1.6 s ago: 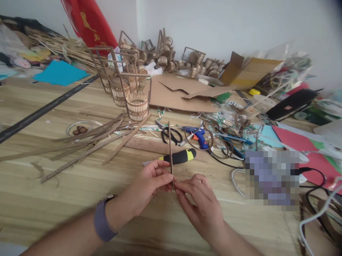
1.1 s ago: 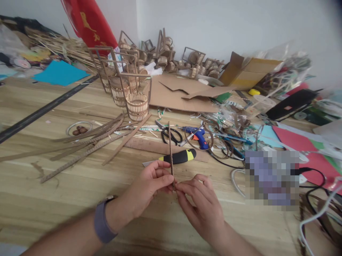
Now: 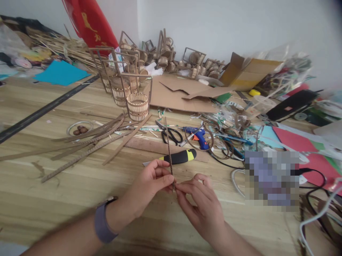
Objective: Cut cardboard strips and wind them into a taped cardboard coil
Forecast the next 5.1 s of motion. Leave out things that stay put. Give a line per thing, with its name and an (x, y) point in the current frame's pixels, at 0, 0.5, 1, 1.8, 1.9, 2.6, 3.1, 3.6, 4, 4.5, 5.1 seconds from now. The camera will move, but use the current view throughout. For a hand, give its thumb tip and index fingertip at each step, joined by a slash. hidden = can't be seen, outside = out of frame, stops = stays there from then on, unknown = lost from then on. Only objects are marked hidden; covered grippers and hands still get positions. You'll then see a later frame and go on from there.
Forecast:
narrow brown cardboard strip: (170, 154) (167, 153) (175, 155) (174, 155) (174, 155) (175, 156) (174, 155) (194, 175) (231, 164) (215, 165) (163, 149)
left hand: (179, 177)/(170, 167) (178, 177)/(168, 174) (174, 188)/(177, 193) (161, 194)/(163, 196) (161, 194)/(163, 196) (167, 194)/(167, 197) (165, 192)/(167, 196) (171, 222)/(180, 233) (166, 176)/(175, 171) (181, 214)/(178, 219) (180, 180)/(171, 178)
right hand: (180, 188)/(175, 190) (180, 185)/(177, 193) (184, 183)/(182, 193) (174, 187)/(171, 197) (173, 188)/(171, 197) (177, 188)/(176, 199) (178, 186)/(177, 196) (195, 169)/(184, 160) (238, 159)/(224, 150) (219, 155)/(209, 145) (179, 187)/(174, 189)

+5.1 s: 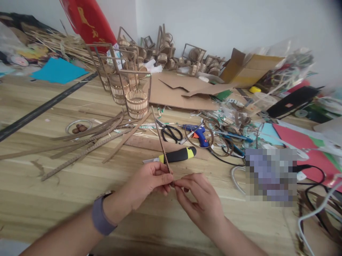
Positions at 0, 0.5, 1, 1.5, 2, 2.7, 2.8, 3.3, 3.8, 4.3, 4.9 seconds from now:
narrow brown cardboard strip: (162, 147) (159, 142) (159, 140) (160, 140) (160, 134) (168, 138) (171, 139) (176, 140) (186, 140) (181, 145) (174, 153)
left hand: (180, 178)/(171, 176) (180, 177)/(169, 176) (180, 177)/(169, 174) (176, 178)/(170, 176) (176, 179)/(169, 177) (178, 180)/(173, 180) (179, 180)/(172, 181) (173, 185)/(170, 196) (168, 189)/(171, 198) (171, 180)/(169, 198) (169, 186)/(166, 199)
right hand: (179, 185)/(174, 187) (178, 184)/(174, 188) (179, 183)/(174, 189) (176, 183)/(174, 191) (177, 183)/(174, 191) (178, 185)/(175, 195) (178, 185)/(175, 195) (180, 182)/(179, 190) (181, 184)/(179, 192) (178, 184)/(173, 178) (183, 183)/(178, 186)

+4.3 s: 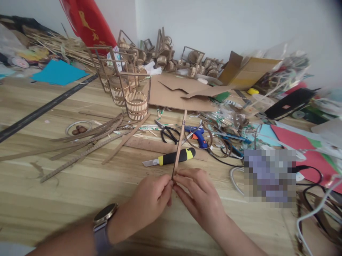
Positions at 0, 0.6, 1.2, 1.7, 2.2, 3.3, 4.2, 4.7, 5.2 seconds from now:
narrow brown cardboard strip: (180, 146) (173, 154) (178, 147) (181, 152) (180, 152) (182, 155) stops
left hand: (170, 181)/(168, 199) (169, 188)/(165, 200) (173, 182)/(174, 192) (174, 185)/(172, 200) (175, 184)/(176, 196) (167, 187)/(160, 197) (170, 185)/(172, 192) (176, 185)/(176, 193) (176, 182)/(177, 194)
right hand: (177, 185)/(172, 179) (182, 184)/(177, 187) (181, 184)/(174, 185) (179, 185)/(175, 188) (180, 184)/(175, 186) (178, 184)/(175, 190) (175, 187)/(170, 191) (180, 182)/(177, 187) (179, 183)/(175, 184)

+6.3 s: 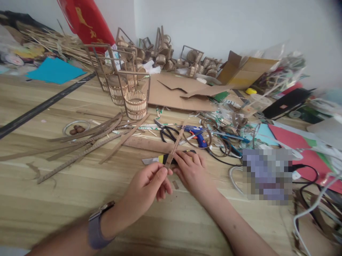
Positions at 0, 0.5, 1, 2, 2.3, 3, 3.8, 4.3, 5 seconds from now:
narrow brown cardboard strip: (176, 146) (169, 142) (178, 133) (178, 127) (180, 129) (179, 127) (178, 129) stops
black and yellow utility knife: (171, 159) (190, 161) (189, 181) (187, 180) (187, 180) stops
left hand: (171, 166)/(170, 176) (160, 159)/(160, 173) (161, 166)/(163, 176) (158, 167)/(161, 174) (159, 167)/(161, 174) (159, 167)/(161, 175) (158, 166)/(161, 175) (158, 167)/(161, 175) (160, 169)/(164, 172)
right hand: (176, 166)/(171, 154) (189, 168)/(188, 155) (192, 184)/(179, 174) (188, 182)/(179, 181) (188, 183)/(178, 182) (188, 182)/(181, 185) (188, 183)/(180, 185) (188, 182)/(181, 187) (189, 183)/(179, 185)

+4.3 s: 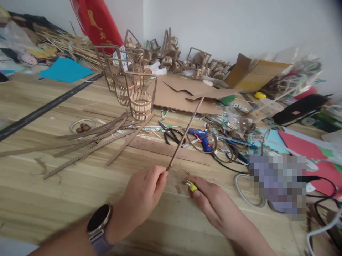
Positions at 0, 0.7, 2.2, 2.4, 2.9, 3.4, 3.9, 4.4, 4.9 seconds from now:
narrow brown cardboard strip: (185, 134) (185, 133) (186, 157) (184, 158) (174, 152) (175, 152) (179, 154) stops
left hand: (162, 170)/(164, 178) (164, 172)/(168, 176) (181, 189)/(182, 196) (181, 190)/(182, 199) (183, 194)/(183, 194) (181, 193)/(183, 194) (185, 196)/(185, 198) (178, 186)/(182, 192) (183, 192)/(185, 199)
right hand: (191, 188)/(184, 192) (192, 188)/(182, 189) (190, 190)/(182, 184) (191, 191)/(184, 187) (189, 191)/(182, 190) (188, 191)/(181, 190) (191, 190)/(184, 192) (191, 189)/(186, 187) (194, 189)/(187, 192)

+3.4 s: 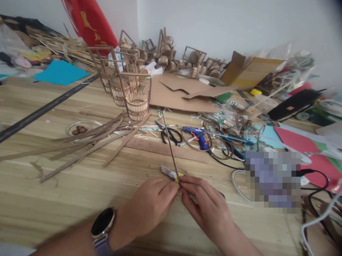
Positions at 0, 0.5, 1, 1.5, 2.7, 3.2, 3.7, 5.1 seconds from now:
narrow brown cardboard strip: (172, 151) (175, 152) (173, 151) (175, 150) (191, 149) (188, 157) (188, 159) (178, 157)
left hand: (178, 190)/(180, 192) (181, 193)/(182, 196) (175, 185)/(179, 190) (180, 190)/(182, 197) (174, 184)/(175, 196) (179, 187)/(180, 198) (189, 193)/(188, 198) (180, 189)/(177, 202)
right hand: (185, 189)/(177, 188) (187, 187)/(180, 189) (187, 186)/(182, 185) (190, 186)/(184, 190) (177, 193)/(185, 177) (184, 190)/(183, 191) (187, 191)/(183, 189) (184, 192)/(178, 191)

